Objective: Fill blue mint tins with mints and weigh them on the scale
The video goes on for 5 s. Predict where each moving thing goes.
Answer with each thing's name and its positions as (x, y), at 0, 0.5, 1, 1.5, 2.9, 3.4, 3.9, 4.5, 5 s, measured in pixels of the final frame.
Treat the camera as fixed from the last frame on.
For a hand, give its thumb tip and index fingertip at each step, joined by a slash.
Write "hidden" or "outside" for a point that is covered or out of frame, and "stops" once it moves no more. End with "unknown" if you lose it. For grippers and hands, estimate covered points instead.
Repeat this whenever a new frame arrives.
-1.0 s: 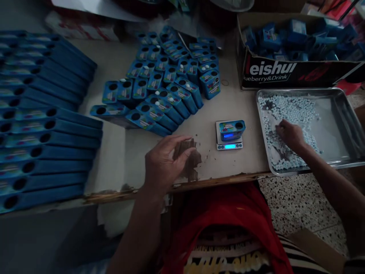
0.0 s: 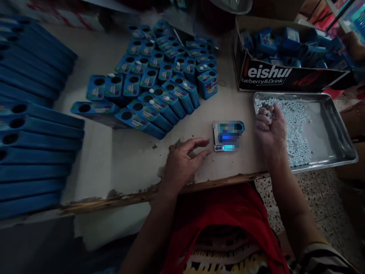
blue mint tin: (230, 131) (230, 131) (230, 131) (230, 131) (230, 132) (236, 132) (232, 132) (226, 133) (224, 135)
handful of white mints: (269, 116) (243, 120) (269, 118) (271, 131) hidden hidden hidden hidden hidden
left hand: (208, 150)/(207, 142) (198, 149)/(194, 141) (185, 146)/(183, 136) (171, 174)/(170, 175) (230, 127)/(230, 126) (235, 126)/(244, 129) (232, 132)/(230, 129) (221, 119)/(222, 115) (227, 131)/(225, 131)
right hand: (274, 97)/(268, 111) (248, 90)/(245, 98) (270, 106)/(271, 111) (270, 125)/(270, 126) (266, 113)/(269, 113) (266, 113)/(269, 113) (266, 113)/(270, 113) (260, 116)/(263, 116) (258, 116)/(262, 116)

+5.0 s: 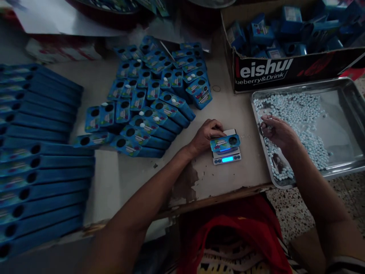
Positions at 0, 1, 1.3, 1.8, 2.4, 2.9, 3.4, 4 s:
left hand: (227, 139)/(226, 139) (175, 155)/(176, 151) (162, 166)/(163, 157) (171, 167)/(173, 159) (185, 166)/(181, 150) (183, 169)/(181, 156) (185, 169)/(184, 157) (197, 162)/(195, 146)
right hand: (260, 120)/(264, 119) (235, 140)/(234, 141) (236, 144)/(233, 140) (276, 130)/(279, 122) (223, 137)/(235, 138) (219, 130)/(231, 141) (255, 128)/(252, 118) (237, 130)/(242, 132)

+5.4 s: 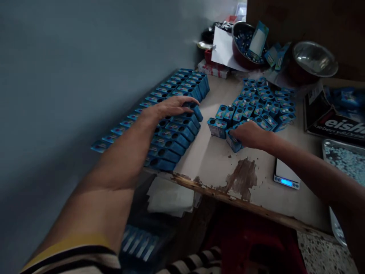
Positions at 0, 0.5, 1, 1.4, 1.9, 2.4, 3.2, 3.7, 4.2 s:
blue mint tin: (234, 141) (288, 161) (296, 164) (296, 164) (296, 164) (296, 164) (350, 177) (350, 176) (301, 162)
handful of white mints: hidden hidden hidden hidden hidden (353, 192) outside hidden hidden
left hand: (196, 109)/(196, 105) (208, 121)/(201, 110) (221, 139)/(218, 132) (245, 159)/(245, 155) (249, 164)/(249, 162) (264, 168)/(264, 159) (342, 184)/(345, 169) (340, 182)/(349, 169) (300, 170)/(293, 155)
right hand: (241, 136)/(235, 138) (294, 164)/(298, 162) (323, 161)/(323, 160) (348, 186)/(341, 183) (337, 191)/(337, 194) (358, 180)/(359, 186) outside/(351, 145) outside (363, 182)/(362, 178)

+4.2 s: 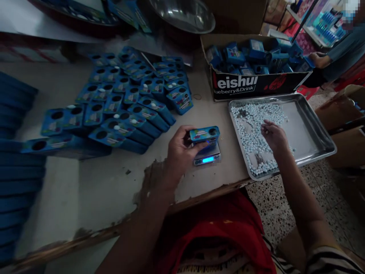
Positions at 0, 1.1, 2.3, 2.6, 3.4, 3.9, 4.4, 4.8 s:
left hand: (209, 143)/(199, 131) (184, 153)/(171, 138) (171, 163)/(168, 154) (166, 162)/(163, 152) (175, 159)/(171, 150) (176, 158)/(172, 147) (177, 160)/(174, 148) (206, 146)/(207, 134)
right hand: (264, 125)/(265, 122) (264, 123)/(266, 125) (204, 140)/(206, 141) (202, 140)/(203, 137) (229, 134)/(239, 136) (194, 131)/(208, 133) (198, 144)/(196, 133) (207, 106)/(214, 108)

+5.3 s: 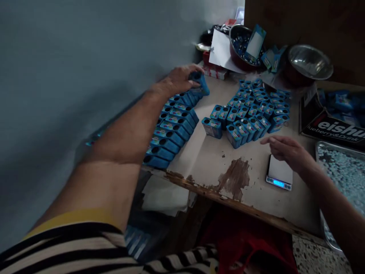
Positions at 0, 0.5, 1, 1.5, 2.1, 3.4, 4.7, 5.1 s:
blue mint tin: (212, 127) (212, 127) (205, 129) (250, 155) (286, 166) (310, 170) (283, 167) (285, 167)
left hand: (200, 80)/(197, 75) (213, 112)/(208, 101) (212, 127)/(206, 118) (248, 159)/(245, 144) (269, 167)/(274, 155) (307, 176)/(307, 163) (285, 172)/(280, 159) (256, 165)/(251, 151)
right hand: (268, 138)/(263, 144) (239, 113)/(241, 120) (293, 138)/(289, 141) (345, 189)/(340, 190) (322, 161)/(331, 151) outside (332, 184)/(331, 186) (321, 167)/(319, 165)

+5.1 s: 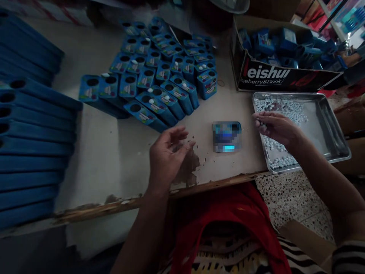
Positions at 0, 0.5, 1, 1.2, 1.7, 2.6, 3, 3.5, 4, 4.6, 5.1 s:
left hand: (195, 142)/(184, 128) (190, 142)/(179, 128) (206, 146)/(196, 129) (207, 146)/(198, 131) (208, 142)/(200, 128) (216, 134)/(212, 115) (213, 138)/(210, 118) (204, 135)/(200, 122) (204, 142)/(200, 129) (203, 140)/(199, 125) (191, 141)/(189, 123)
right hand: (255, 117)/(255, 116) (251, 120)/(251, 118) (236, 118)/(239, 122) (229, 121)/(234, 126) (235, 121)/(232, 126) (242, 122)/(236, 130) (239, 124)/(234, 132) (272, 145)/(275, 127) (279, 126)/(281, 129) (246, 126)/(247, 125) (242, 128)/(236, 126)

